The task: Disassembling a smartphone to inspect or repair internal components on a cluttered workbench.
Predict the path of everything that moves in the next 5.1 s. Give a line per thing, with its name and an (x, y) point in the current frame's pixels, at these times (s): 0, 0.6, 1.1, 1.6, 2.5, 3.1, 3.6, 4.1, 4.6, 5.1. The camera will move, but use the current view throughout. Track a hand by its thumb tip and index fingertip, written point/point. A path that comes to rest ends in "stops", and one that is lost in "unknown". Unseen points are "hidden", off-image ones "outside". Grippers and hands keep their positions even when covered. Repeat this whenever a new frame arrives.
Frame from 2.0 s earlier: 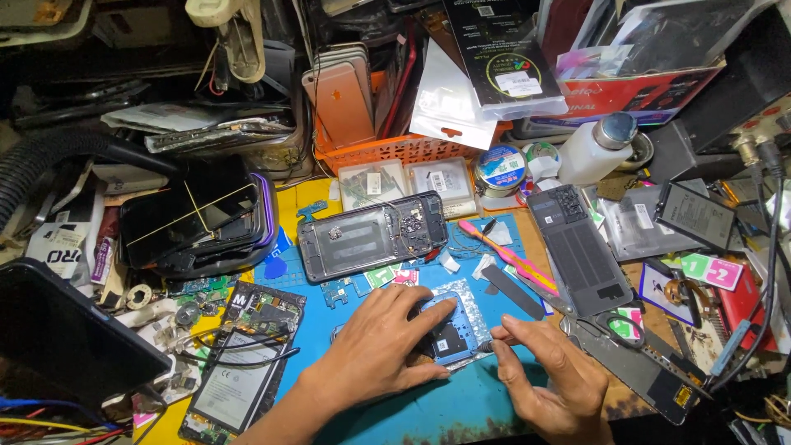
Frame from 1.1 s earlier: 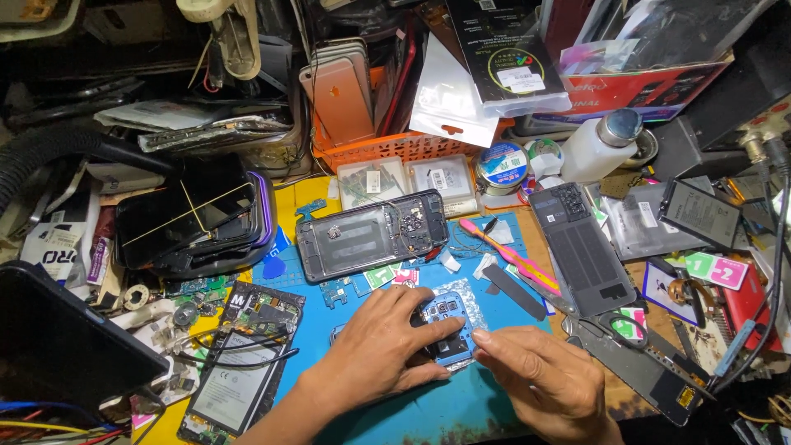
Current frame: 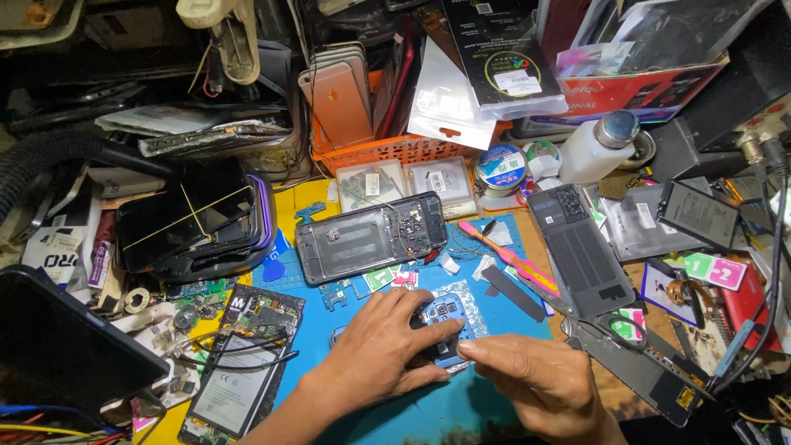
small precision screwdriver: (470, 357) (478, 348) (484, 340) (485, 343) (487, 342) (470, 316) (506, 314) (508, 332) (491, 346) (491, 331)
left hand: (450, 376)/(460, 324) (450, 376)/(459, 326) (451, 376)/(459, 324) (450, 377)/(460, 323) (450, 376)/(460, 322) (442, 324)/(434, 316) (413, 292)/(407, 284) (420, 302)/(414, 285) (424, 307)/(416, 292) (425, 309)/(419, 292)
right hand: (484, 370)/(468, 345) (468, 359)/(470, 321) (475, 349)/(480, 313) (494, 353)/(489, 313) (484, 356)/(490, 314) (478, 328)/(503, 292) (507, 321)/(529, 285) (494, 340)/(510, 308) (482, 354)/(486, 333) (475, 336)/(491, 309)

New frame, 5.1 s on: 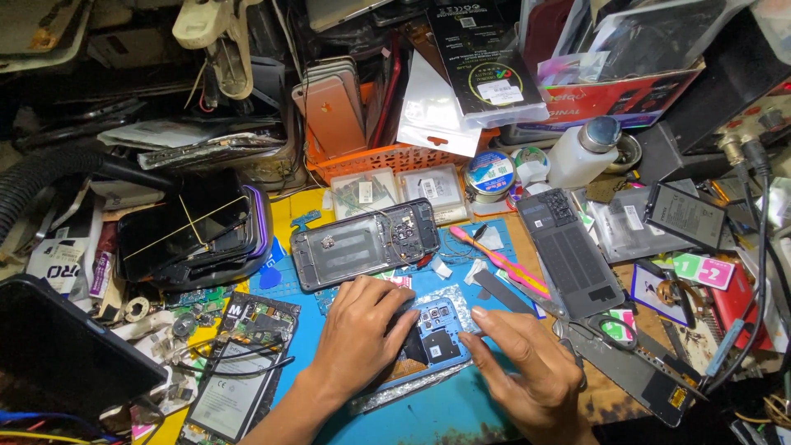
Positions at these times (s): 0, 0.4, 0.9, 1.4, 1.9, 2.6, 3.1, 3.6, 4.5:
small precision screwdriver: (478, 333) (468, 332) (468, 332) (470, 336) (475, 331) (471, 328) (478, 325) (477, 325) (462, 318)
left hand: (417, 314)/(410, 297) (418, 316)/(411, 299) (430, 330)/(425, 307) (439, 344)/(435, 313) (440, 346)/(436, 314) (444, 357)/(438, 301) (443, 356)/(437, 299) (441, 350)/(432, 292) (432, 328)/(426, 320)
right hand: (464, 338)/(477, 311) (467, 346)/(464, 319) (472, 348)/(463, 317) (476, 350)/(465, 306) (474, 345)/(467, 300) (469, 342)/(465, 308) (478, 339)/(474, 298) (471, 338)/(471, 306) (470, 326)/(491, 295)

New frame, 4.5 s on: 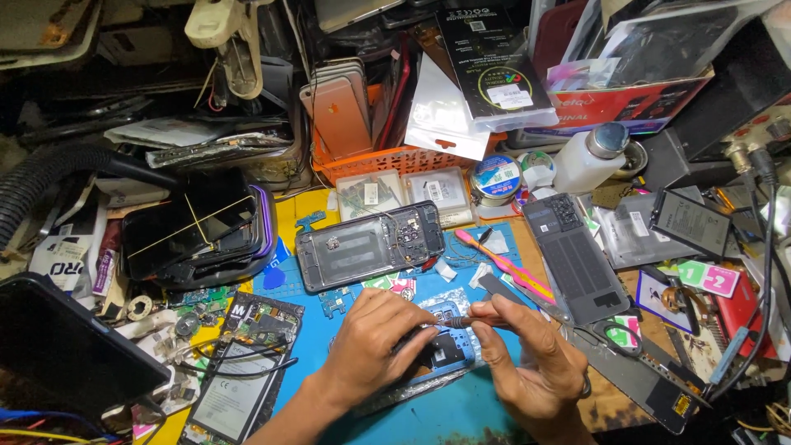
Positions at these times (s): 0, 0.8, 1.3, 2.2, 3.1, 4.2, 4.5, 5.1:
small precision screwdriver: (470, 321) (491, 314) (510, 319) (540, 324) hidden (434, 321) (387, 313) (366, 322)
opened blue smartphone: (412, 354) (412, 354) (412, 350) (444, 335) (425, 346) stops
bubble wrap sleeve: (419, 354) (419, 354) (421, 352) (454, 334) (426, 350) (420, 355) stops
left hand: (438, 331)/(432, 323) (414, 302)/(410, 289) (434, 403)/(407, 312) (461, 379)/(446, 294) (405, 397)/(365, 306) (390, 394)/(357, 305) (386, 387)/(353, 300) (383, 383)/(356, 305)
right hand: (477, 330)/(500, 300) (499, 321)/(525, 295) (512, 320)/(536, 290) (549, 324)/(583, 300) (432, 394)/(392, 311) (435, 324)/(408, 297) (374, 322)/(372, 277) (362, 325)/(356, 297)

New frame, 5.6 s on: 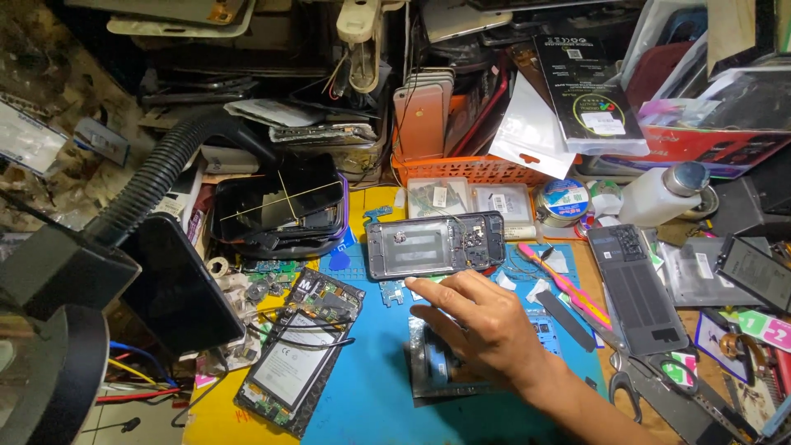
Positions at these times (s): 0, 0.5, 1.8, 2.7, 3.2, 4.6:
small precision screwdriver: (425, 309) (426, 308) (435, 310) (434, 313) (437, 312) (446, 309)
left hand: (430, 382)/(426, 349) (423, 323)/(426, 315) (438, 355)/(427, 294) (439, 357)/(433, 312) (439, 358)/(433, 311) (437, 356)/(432, 323)
right hand: (418, 312)/(411, 283) (426, 309)/(419, 279) (444, 314)/(426, 288) (438, 314)/(429, 288) (442, 313)/(429, 286) (452, 316)/(428, 286)

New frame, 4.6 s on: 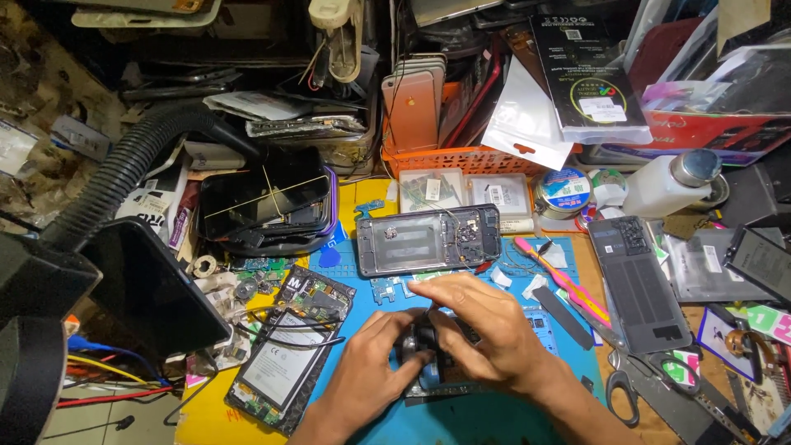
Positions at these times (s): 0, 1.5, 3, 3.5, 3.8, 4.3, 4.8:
small precision screwdriver: (431, 310) (430, 316) (505, 274) (502, 272) (452, 301) (438, 307) (422, 319)
left hand: (428, 355)/(423, 322) (419, 337)/(421, 322) (451, 314)/(438, 321) (460, 301)/(453, 289) (420, 330)/(421, 303) (428, 347)/(425, 315) (428, 336)/(432, 319)
right hand: (438, 317)/(413, 287) (437, 312)/(426, 287) (519, 262)/(532, 236) (513, 260)/(524, 234) (452, 305)/(450, 277) (437, 313)/(430, 285) (432, 315)/(423, 294)

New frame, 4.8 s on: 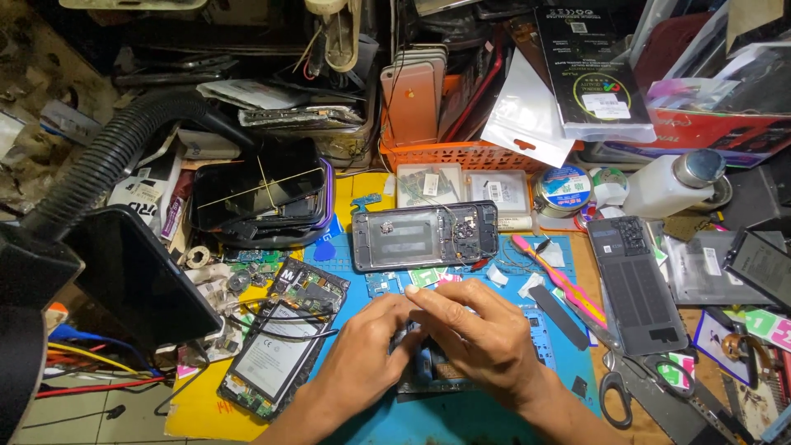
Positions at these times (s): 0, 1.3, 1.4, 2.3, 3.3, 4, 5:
left hand: (421, 332)/(426, 315) (426, 330)/(436, 299) (430, 320)/(433, 311) (439, 318)/(432, 312) (440, 315)/(424, 312) (443, 320)/(427, 320) (426, 323)/(415, 326)

